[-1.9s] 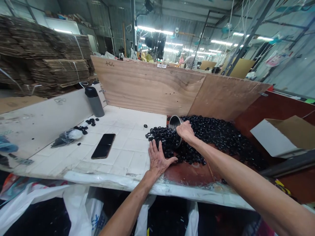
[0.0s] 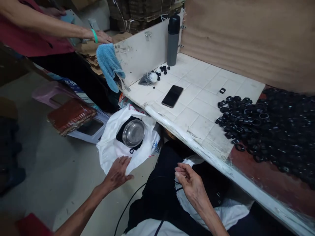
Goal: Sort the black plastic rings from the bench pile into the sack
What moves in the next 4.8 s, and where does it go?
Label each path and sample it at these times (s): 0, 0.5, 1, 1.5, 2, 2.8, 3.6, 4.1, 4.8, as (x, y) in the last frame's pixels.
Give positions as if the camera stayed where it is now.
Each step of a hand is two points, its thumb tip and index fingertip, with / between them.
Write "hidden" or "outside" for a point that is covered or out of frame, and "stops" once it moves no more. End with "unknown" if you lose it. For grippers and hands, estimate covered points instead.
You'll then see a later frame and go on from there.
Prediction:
black plastic ring: hidden hidden hidden (218, 147) (217, 144) (233, 151) (235, 157) stops
right hand: (176, 172)/(176, 166) (166, 173)/(165, 162) (283, 188)/(301, 185) (253, 168)/(254, 157) (237, 160)/(232, 155) (236, 159)/(234, 153) (242, 162)/(236, 157) (239, 161)/(244, 154) (242, 164)/(235, 158)

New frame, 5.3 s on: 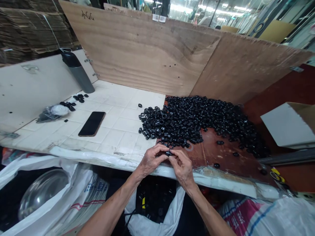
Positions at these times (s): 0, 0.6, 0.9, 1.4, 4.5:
small white sack with rolled rim: (155, 205) (155, 205) hidden hidden (177, 198)
black plastic ring: (168, 153) (161, 153) (158, 153) (157, 153) hidden
left hand: (167, 155)/(169, 151) (162, 156)/(162, 152) (159, 155)/(158, 151) (158, 156)/(157, 151) (150, 178)/(150, 182)
right hand: (170, 156)/(169, 152) (165, 154)/(159, 153) (161, 152)/(156, 152) (161, 154)/(157, 152) (196, 228)/outside

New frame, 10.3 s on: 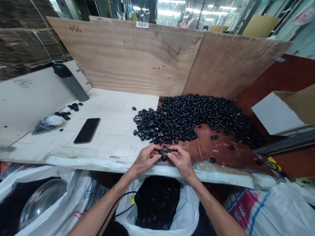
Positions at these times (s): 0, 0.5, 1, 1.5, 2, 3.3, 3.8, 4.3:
black plastic ring: (167, 151) (161, 152) (160, 151) (162, 151) (164, 151) (164, 167) (161, 178) hidden
left hand: (161, 155)/(163, 150) (160, 156)/(160, 150) (160, 155)/(161, 150) (163, 155)/(163, 149) (165, 155)/(165, 150) (162, 172)/(164, 167) (157, 182)/(163, 178) (165, 152)/(171, 148)
right hand: (169, 154)/(168, 150) (164, 155)/(162, 151) (164, 151)/(161, 152) (166, 151)/(163, 149) (170, 152)/(165, 153) (166, 170)/(165, 173) (165, 177)/(164, 184) (172, 160)/(165, 157)

